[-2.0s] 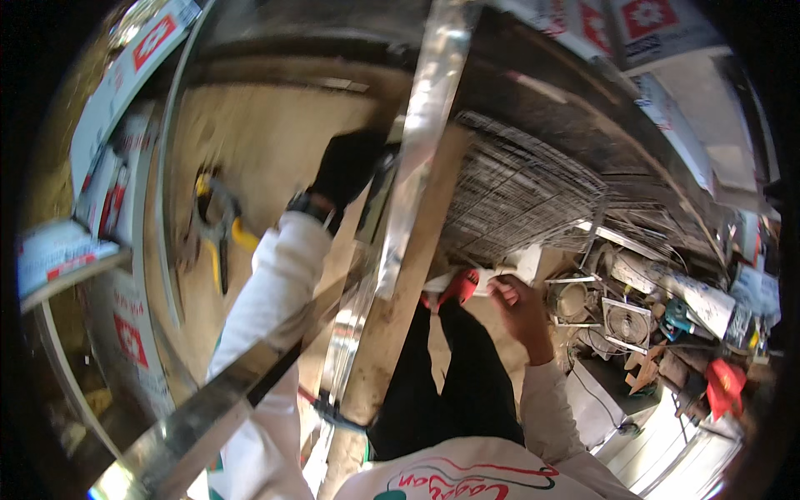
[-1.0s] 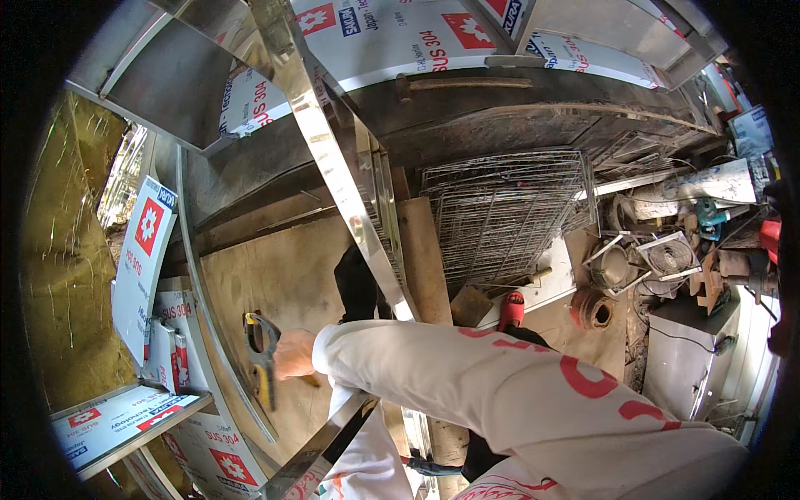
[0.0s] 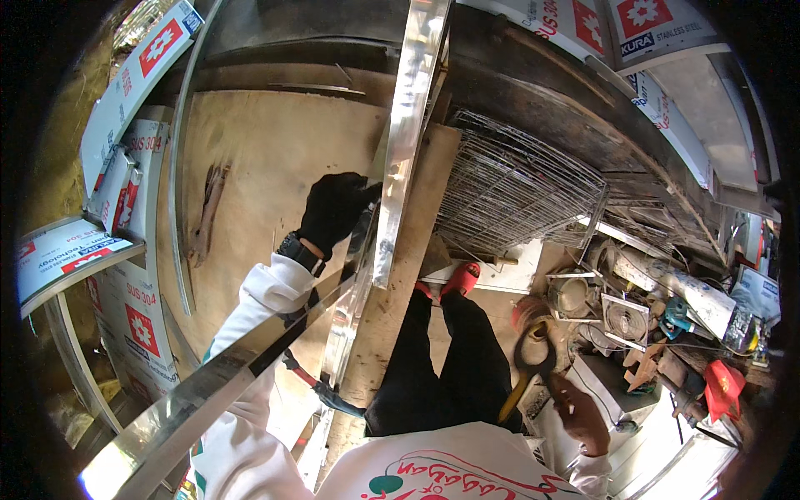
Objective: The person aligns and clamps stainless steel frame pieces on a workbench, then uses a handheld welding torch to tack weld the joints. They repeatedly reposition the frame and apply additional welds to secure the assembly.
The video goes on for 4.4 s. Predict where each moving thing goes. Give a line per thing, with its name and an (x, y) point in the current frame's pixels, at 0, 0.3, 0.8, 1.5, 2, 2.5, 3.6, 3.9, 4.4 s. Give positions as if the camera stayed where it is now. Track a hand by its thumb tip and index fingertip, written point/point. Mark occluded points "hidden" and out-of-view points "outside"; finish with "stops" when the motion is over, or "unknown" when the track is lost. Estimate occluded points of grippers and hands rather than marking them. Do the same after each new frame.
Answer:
black and yellow spring clamp: (532, 365) (498, 391) (498, 386) (601, 265) (568, 240) (380, 120) (388, 157) stops
stainless steel tube frame piece: (376, 169) (383, 167) (384, 168) (394, 168) (396, 167) (398, 166) (399, 173) stops
left hand: (379, 193)/(360, 193) (379, 195)/(368, 183) (386, 197)/(369, 183) (382, 212)/(375, 198) (383, 191)/(379, 176) (396, 215)/(393, 199) (399, 222)/(388, 204) stops
right hand: (558, 405)/(555, 374) (516, 424)/(513, 404) (476, 409)/(515, 392) (598, 299)/(599, 276) (645, 256)/(582, 182) (419, 84)/(352, 68) (403, 121)/(388, 121) (405, 132)/(389, 119) (406, 137)/(395, 127)

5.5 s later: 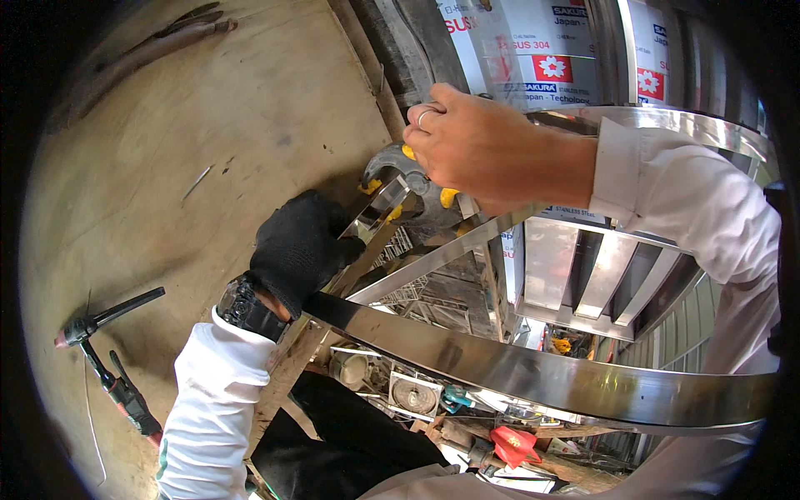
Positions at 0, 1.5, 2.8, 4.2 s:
stainless steel tube frame piece: (385, 203) (384, 205) (378, 208) (372, 174)
left hand: (349, 248)/(341, 227) (353, 250)/(342, 225) (356, 249)/(344, 225) (264, 267)/(248, 237)
right hand: (465, 176)/(445, 155) (455, 171)/(435, 143) (457, 181)/(423, 107) (422, 156)/(416, 138)

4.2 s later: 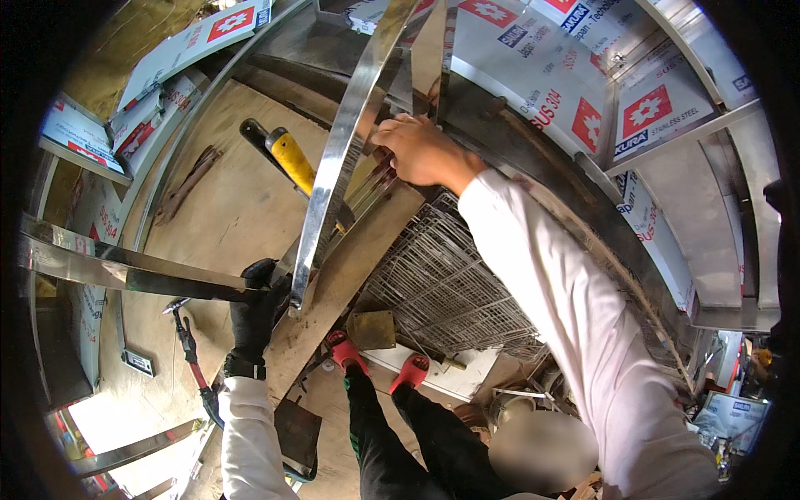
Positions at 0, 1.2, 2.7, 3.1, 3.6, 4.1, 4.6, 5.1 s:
stainless steel tube frame piece: (350, 194) (317, 237) (296, 244) (343, 212) (326, 243) (326, 249) (323, 250) (349, 220)
left hand: (283, 285)/(271, 266) (294, 290)/(278, 271) (285, 289)/(278, 277) (283, 290)/(276, 275) (294, 305)/(278, 288) (292, 304)/(283, 293) (284, 313)/(275, 294) (289, 332)/(278, 312)
right hand: (394, 156)/(377, 144) (386, 174)/(379, 163) (389, 203)/(364, 173) (383, 186)/(367, 158) (404, 183)/(392, 163) (403, 184)/(379, 172) (388, 184)/(377, 159) (387, 181)/(374, 170)

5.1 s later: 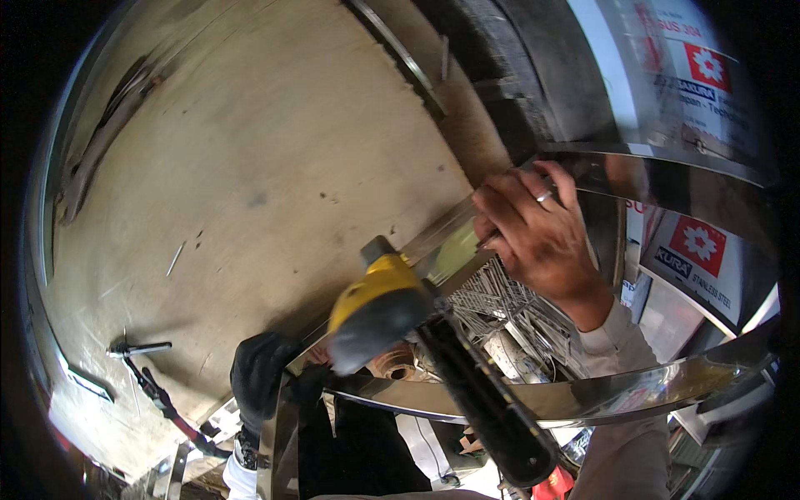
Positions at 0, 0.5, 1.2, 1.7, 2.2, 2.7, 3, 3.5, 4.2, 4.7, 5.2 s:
TIG welding torch with red handle: (155, 392) (155, 392) (155, 392) (155, 392) (155, 392) (155, 392) (249, 429) (383, 448) (478, 424) (368, 369) (361, 377)
stainless steel tube frame piece: (419, 256) (425, 264) (350, 271) (413, 227) (357, 275) (316, 264) (324, 239) (309, 257) (354, 285) (354, 287) (347, 291)
left hand: (301, 370)/(288, 351) (318, 357)/(300, 344) (271, 367)/(271, 342) (265, 345)/(249, 351) (294, 342)/(276, 317) (280, 331)/(266, 309) (268, 309)/(272, 293) (266, 339)/(256, 296) (292, 359)/(285, 321) stops
right hand: (496, 225)/(483, 198) (493, 228)/(480, 179) (481, 199)/(485, 173) (485, 255)/(503, 228) (375, 458)/(367, 451) (174, 444)/(165, 420) (193, 463)/(183, 433) (380, 457)/(376, 441) (460, 491)/(510, 457) (354, 419)/(379, 385) (346, 421)/(368, 400)

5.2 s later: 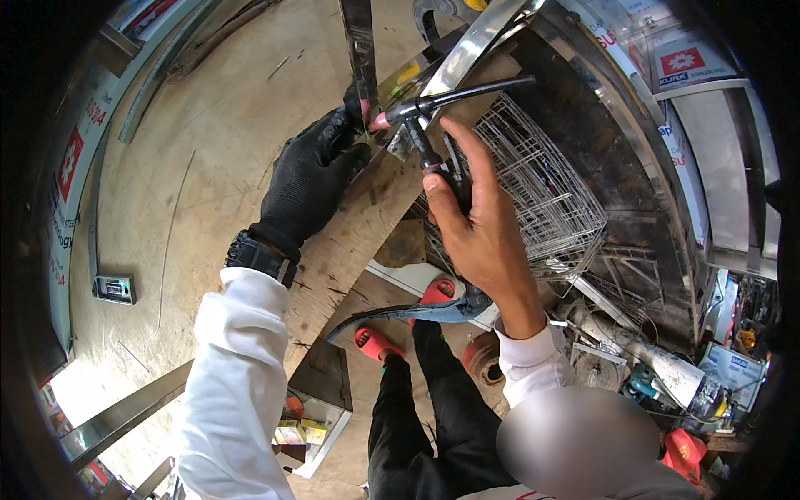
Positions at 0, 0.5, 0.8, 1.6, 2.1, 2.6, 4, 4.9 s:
TIG welding torch with red handle: (442, 179) (440, 181) (436, 180) (562, 272) (606, 289) (607, 269) (501, 13) (473, 12)
wooden-handled hammer: (598, 66) (598, 66) (598, 66) (598, 66) (598, 66) (598, 66) (585, 50) (554, 32)
stainless steel tube frame piece: (408, 75) (410, 73) (405, 75) (397, 76) (515, 25) (442, 35) (444, 51) (444, 51)
left hand: (362, 151)/(359, 111) (370, 149)/(361, 116) (363, 152)/(356, 116) (312, 141)/(312, 142) (528, 57)/(528, 35) (490, 15)/(470, 22) (523, 55)/(504, 35) (519, 50)/(507, 48)
right hand: (431, 181)/(448, 127) (428, 183)/(449, 130) (423, 183)/(449, 132) (565, 268)/(552, 263) (593, 295)/(582, 298) (586, 283)/(572, 288) (589, 55)/(599, 54) (570, 47)/(575, 48)

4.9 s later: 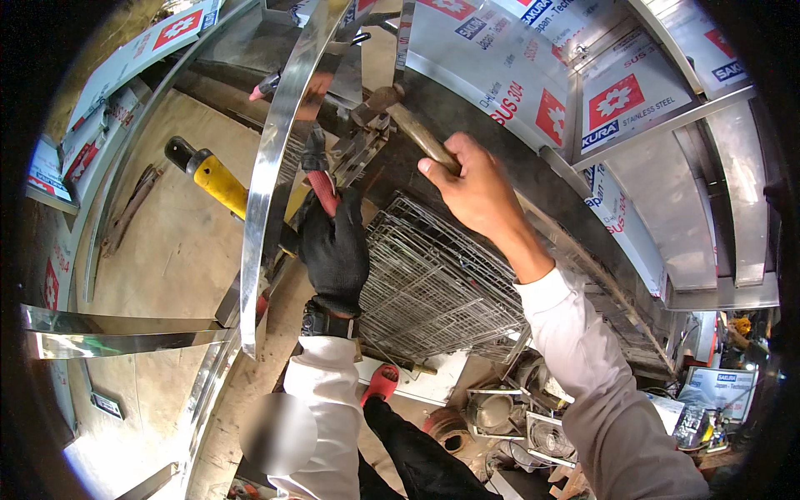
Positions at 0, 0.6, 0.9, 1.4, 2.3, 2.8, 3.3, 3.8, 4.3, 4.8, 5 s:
TIG welding torch with red handle: (315, 156) (322, 149) (322, 147) (318, 144) (322, 143) (301, 186) (502, 312) (496, 359) (500, 360) (472, 415) (445, 443)
wooden-handled hammer: (422, 137) (410, 107) (415, 132) (420, 100) (434, 141) (527, 160) stops
stainless steel tube frame piece: (281, 244) (281, 244) (281, 244) (281, 244) (281, 244) (281, 244) (281, 244) (243, 182) (255, 214) (270, 247) (270, 247)
left hand: (356, 202)/(349, 197) (361, 191)/(350, 196) (360, 190)/(350, 193) (359, 191)/(350, 193) (356, 193)/(346, 196) (337, 259)/(334, 239) (393, 247)/(393, 214) (299, 149)/(302, 120) (349, 132)/(333, 105) (319, 441)/(313, 426) (149, 356)/(136, 346)
right hand: (430, 163)/(444, 156) (438, 151)/(423, 105) (441, 170)/(425, 129) (443, 164)/(431, 116) (462, 176)/(446, 136) (520, 175)/(513, 147) (493, 320)/(478, 311) (485, 365)/(472, 359) (484, 372)/(474, 365) (461, 428)/(454, 431) (427, 457)/(426, 455)

